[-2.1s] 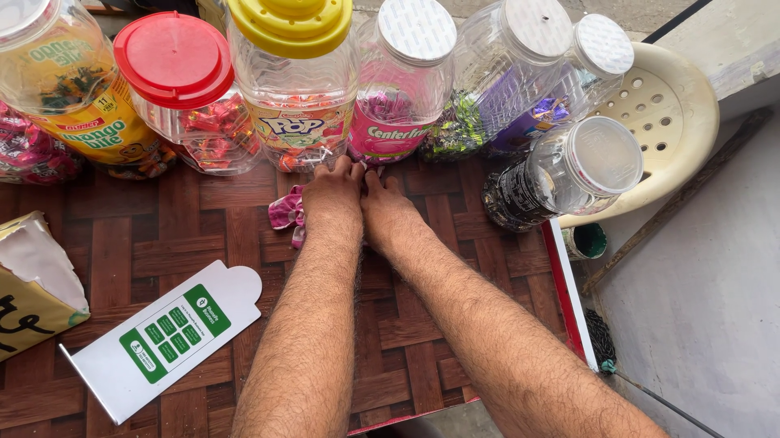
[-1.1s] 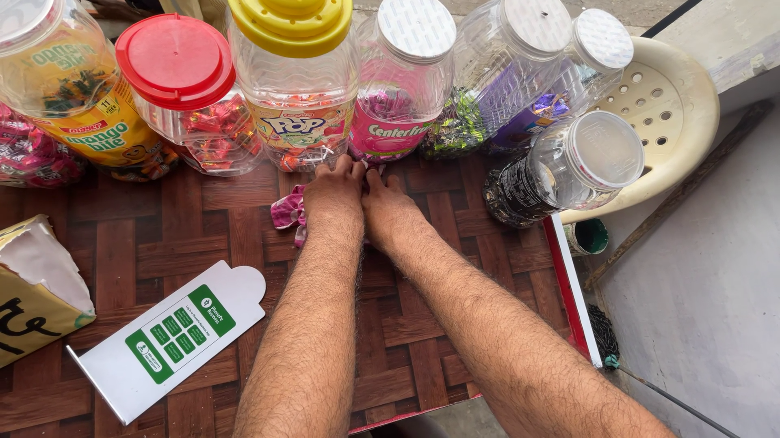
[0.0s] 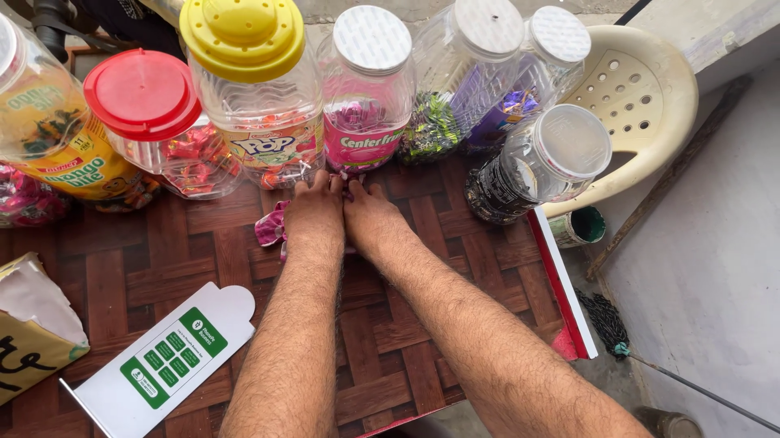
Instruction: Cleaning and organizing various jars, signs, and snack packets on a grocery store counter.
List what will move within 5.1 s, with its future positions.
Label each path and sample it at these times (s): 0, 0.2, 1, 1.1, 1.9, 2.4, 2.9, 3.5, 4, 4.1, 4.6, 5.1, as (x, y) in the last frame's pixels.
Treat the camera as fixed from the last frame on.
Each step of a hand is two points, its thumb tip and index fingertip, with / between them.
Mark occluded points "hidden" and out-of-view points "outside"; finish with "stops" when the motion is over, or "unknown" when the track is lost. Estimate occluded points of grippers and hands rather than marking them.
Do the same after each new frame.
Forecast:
pink and white cloth: (278, 224) (277, 223) (332, 211) (334, 209) (327, 226) (324, 225) (326, 223) (326, 221) (326, 221) (327, 220) (331, 221) (332, 224)
left hand: (332, 212)/(333, 183) (326, 218)/(331, 183) (333, 225)/(329, 198) (331, 231)/(326, 203) (311, 233)/(316, 202) (312, 238)/(315, 199) (313, 237)/(314, 202) (313, 237)/(313, 204) (321, 233)/(315, 205) (323, 231)/(315, 204) (322, 231)/(322, 199) (320, 239)/(325, 195)
right hand: (351, 223)/(347, 205) (353, 222)/(345, 203) (356, 239)/(348, 211) (360, 240)/(347, 208) (348, 233)/(333, 201) (345, 239)/(327, 201) (348, 240)/(329, 202) (345, 236)/(331, 203) (345, 237)/(334, 212) (344, 241)/(335, 205) (348, 233)/(339, 206) (349, 232)/(342, 203)

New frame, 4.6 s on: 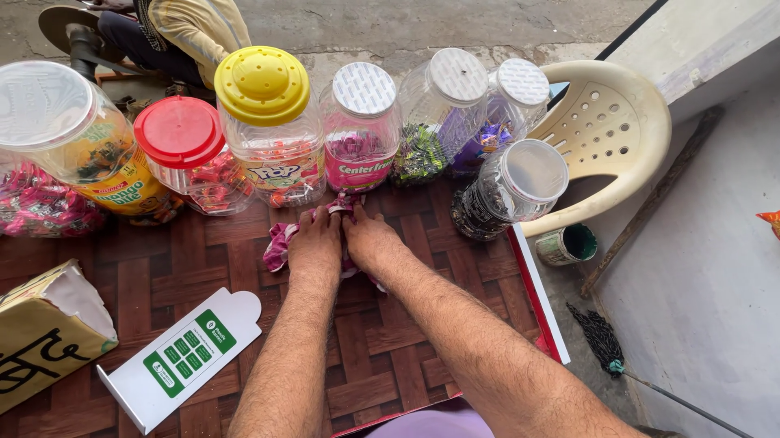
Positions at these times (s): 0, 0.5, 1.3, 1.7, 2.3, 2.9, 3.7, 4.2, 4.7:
pink and white cloth: (340, 232) (341, 235) (341, 234) (337, 236) (339, 246) (331, 255) (294, 262) (197, 320) outside
left hand: (332, 241)/(333, 212) (330, 247)/(336, 210) (323, 250)/(333, 212) (322, 262)/(329, 215) (329, 262)/(329, 233) (339, 239)/(316, 216) (255, 227)/(259, 230) (146, 305)/(125, 300) outside
right hand: (355, 243)/(348, 219) (355, 242)/(350, 217) (358, 238)/(350, 217) (360, 241)/(350, 216) (348, 281)/(344, 235) (336, 256)/(337, 227) (276, 229)/(267, 229) (173, 295)/(193, 272) outside

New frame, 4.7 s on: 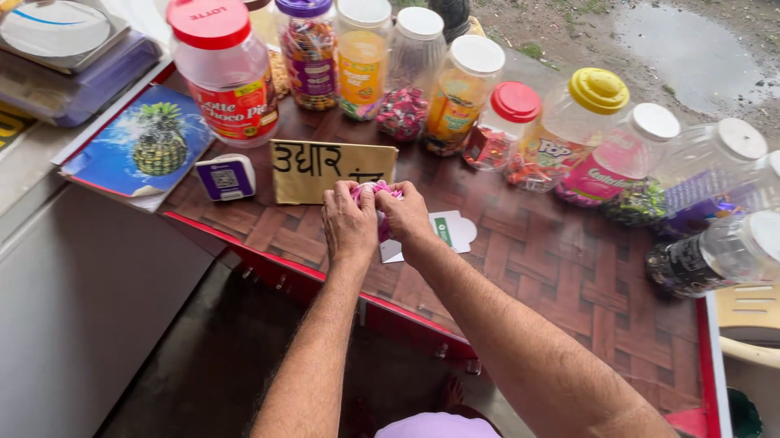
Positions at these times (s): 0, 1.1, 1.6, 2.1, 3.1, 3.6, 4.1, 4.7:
pink and white cloth: (378, 207) (348, 169) (348, 173) (333, 171) (250, 234) (99, 246) outside outside
cardboard sign with Hindi lettering: (331, 172) (335, 157) (336, 157) (337, 155) (246, 202) (101, 211) outside outside
left hand: (369, 188)/(355, 188) (318, 133)/(282, 111) (315, 130)/(282, 117) (304, 127)/(279, 108) (183, 176)/(147, 163) (7, 187)/outside outside outside
right hand: (374, 195)/(383, 194) (351, 147)/(392, 109) (354, 146)/(378, 130) (350, 142)/(385, 129) (265, 194)/(303, 175) (108, 203)/(139, 179) outside/(18, 162) outside

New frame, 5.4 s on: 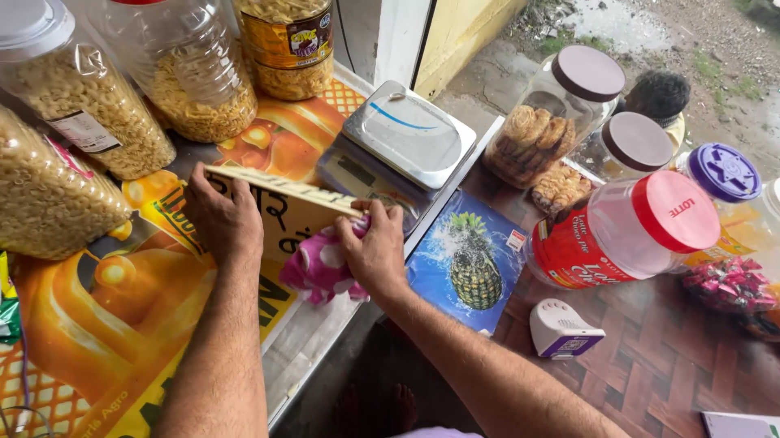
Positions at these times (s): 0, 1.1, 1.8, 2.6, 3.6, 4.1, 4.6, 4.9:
pink and white cloth: (322, 263) (373, 184) (378, 177) (376, 187) (333, 180) (297, 212) (241, 261) (227, 268)
cardboard sign with Hindi lettering: (283, 217) (360, 120) (372, 103) (367, 113) stops
left hand: (234, 177)/(198, 165) (344, 108)/(297, 73) (363, 128)/(330, 87) (367, 137)/(365, 163) (326, 154)/(314, 145) (286, 188)/(270, 186) (222, 261)/(220, 231) (199, 253)/(210, 246)
right hand: (340, 219)/(358, 205) (396, 159)/(437, 118) (399, 151)/(453, 115) (379, 156)/(387, 149) (345, 177)/(338, 164) (314, 215)/(303, 191) (247, 291)/(231, 251) (220, 310)/(221, 260)

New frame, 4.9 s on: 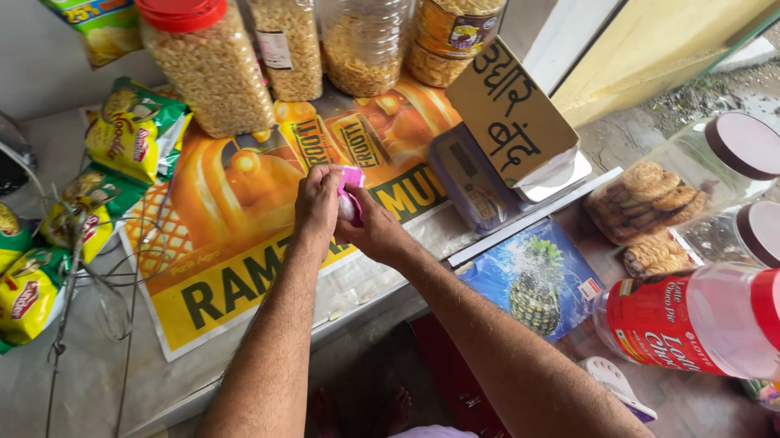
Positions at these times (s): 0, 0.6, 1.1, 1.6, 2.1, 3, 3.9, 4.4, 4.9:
pink and white cloth: (349, 195) (300, 216) (294, 233) (293, 229) (290, 229) (286, 225) (290, 228) (303, 243) (376, 267)
left hand: (335, 173)/(342, 172) (272, 240)/(275, 221) (274, 299)/(267, 247) (267, 283)/(264, 237) (249, 273)/(260, 237) (255, 266)/(255, 233) (256, 276)/(261, 240) (271, 273)/(274, 256) (309, 292)/(324, 255)
right hand: (333, 224)/(345, 186) (283, 264)/(280, 251) (276, 285)/(287, 260) (277, 276)/(275, 242) (280, 269)/(272, 242) (265, 277)/(265, 245) (283, 280)/(273, 246) (293, 289)/(285, 263) (343, 295)/(342, 287)

